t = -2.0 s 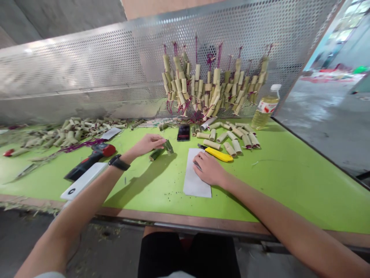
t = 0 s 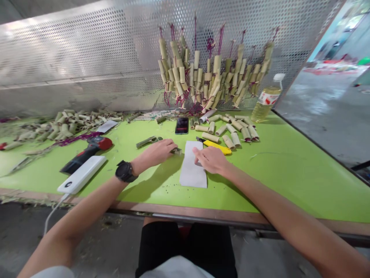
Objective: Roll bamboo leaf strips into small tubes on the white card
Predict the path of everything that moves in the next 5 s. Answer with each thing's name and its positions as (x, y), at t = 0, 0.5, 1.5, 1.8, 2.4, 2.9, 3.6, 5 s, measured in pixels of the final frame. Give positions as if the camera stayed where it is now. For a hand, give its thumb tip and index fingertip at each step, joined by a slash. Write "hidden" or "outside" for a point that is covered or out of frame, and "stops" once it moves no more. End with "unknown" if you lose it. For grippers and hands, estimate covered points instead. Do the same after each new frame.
white card: (193, 166) (193, 166) (193, 166) (193, 166) (193, 166) (193, 166) (193, 166) (177, 165)
green bamboo tube: (175, 150) (184, 156) (182, 158) (182, 156) (170, 139) hidden hidden (161, 142)
left hand: (171, 152)/(176, 149) (185, 159)/(187, 152) (184, 161)/(187, 154) (182, 160)/(186, 152) (169, 141)/(169, 138) (195, 123)/(196, 122) (198, 122)/(197, 117) (186, 155)/(182, 154)
right hand: (192, 146)/(196, 166) (195, 149)/(197, 166) (187, 157)/(191, 165) (188, 155)/(194, 168) (189, 153)/(202, 167) (189, 154)/(199, 165) (189, 155)/(197, 165) (190, 152)/(187, 141)

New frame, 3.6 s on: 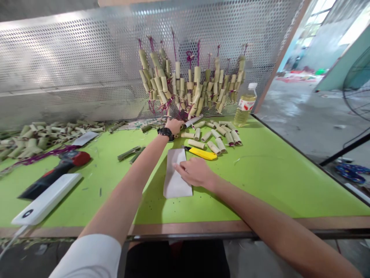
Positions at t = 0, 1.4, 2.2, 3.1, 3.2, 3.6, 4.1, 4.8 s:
white card: (177, 174) (162, 176) (165, 183) (161, 185) (161, 185) (158, 185) (155, 186) (158, 184)
green bamboo tube: hidden (173, 157) (170, 157) (169, 167) (170, 167) (166, 164) (171, 163) (178, 165)
left hand: (184, 129)/(183, 124) (171, 165)/(167, 164) (173, 165)/(174, 167) (175, 175)/(176, 163) (175, 175)/(176, 162) (175, 170)/(175, 156) (175, 170)/(174, 158) (173, 170)/(173, 169)
right hand: (174, 165)/(184, 174) (174, 162)/(172, 150) (178, 160)/(171, 162) (177, 164)/(175, 172) (177, 164)/(175, 172) (176, 166)/(172, 167) (178, 162)/(175, 160) (176, 159)/(176, 154)

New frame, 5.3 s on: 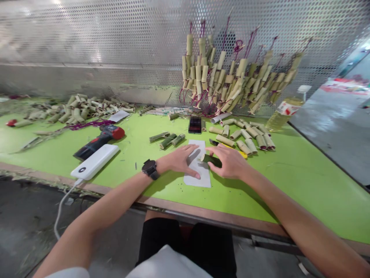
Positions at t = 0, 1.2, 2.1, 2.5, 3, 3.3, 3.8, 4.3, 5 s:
white card: (197, 165) (208, 174) (209, 174) (208, 174) (209, 173) (208, 173) (201, 171) stops
green bamboo tube: (211, 161) (211, 163) (209, 159) (209, 168) (209, 168) (210, 159) (213, 165) (212, 162) (211, 162)
left hand: (200, 179)/(201, 147) (209, 187)/(207, 155) (210, 188)/(207, 153) (211, 187)/(206, 155) (211, 185)/(206, 150) (208, 185)/(207, 150) (197, 179)/(205, 158) (198, 179)/(205, 160) (199, 188)/(207, 158)
right hand: (209, 162)/(204, 152) (209, 153)/(214, 160) (207, 148)/(212, 154) (206, 157)/(212, 163) (205, 156)/(211, 162) (206, 150)/(212, 154) (206, 157)/(212, 161) (203, 156)/(209, 161) (203, 157)/(208, 161)

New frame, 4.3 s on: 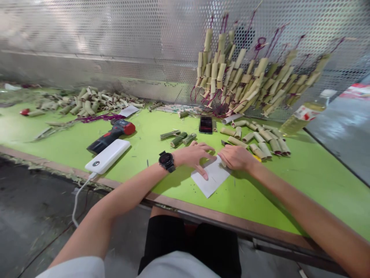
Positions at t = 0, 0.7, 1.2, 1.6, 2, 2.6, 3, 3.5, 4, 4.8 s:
green bamboo tube: (224, 164) (223, 164) (215, 176) (215, 175) (222, 166) (214, 176) (217, 169) (218, 160) stops
left hand: (211, 180)/(217, 161) (212, 190)/(219, 159) (211, 189)/(217, 162) (210, 188)/(216, 162) (210, 189)/(217, 161) (212, 189)/(217, 162) (220, 189)/(214, 162) (228, 187)/(215, 157) stops
right hand: (216, 157)/(220, 162) (215, 158)/(220, 162) (212, 162)/(216, 165) (212, 162)/(216, 165) (214, 159)/(218, 164) (213, 161)/(216, 164) (216, 156)/(219, 161) (217, 150)/(222, 157) (219, 152)/(223, 159) (221, 150)/(225, 156)

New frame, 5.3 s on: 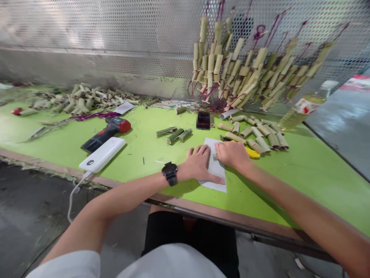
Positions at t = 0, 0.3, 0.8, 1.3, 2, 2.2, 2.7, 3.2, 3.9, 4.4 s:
green bamboo tube: (217, 157) (217, 165) (218, 161) (216, 152) (217, 156) (217, 158) (217, 161) (216, 160) (218, 157) (217, 160)
left hand: (226, 182)/(215, 150) (225, 180)/(213, 150) (225, 180)/(214, 150) (227, 182)/(215, 150) (227, 180)/(214, 153) (227, 181)/(214, 153) (228, 180)/(215, 150) (228, 178)/(214, 150) (228, 178)/(214, 150) (225, 175)/(213, 150)
right hand: (216, 144)/(222, 151) (215, 152)/(222, 158) (217, 148)/(222, 154) (214, 142)/(220, 148) (213, 149)/(219, 155) (214, 140)/(218, 146) (215, 147)/(221, 153) (215, 147)/(221, 154) (217, 144)/(223, 150) (216, 146)/(222, 153)

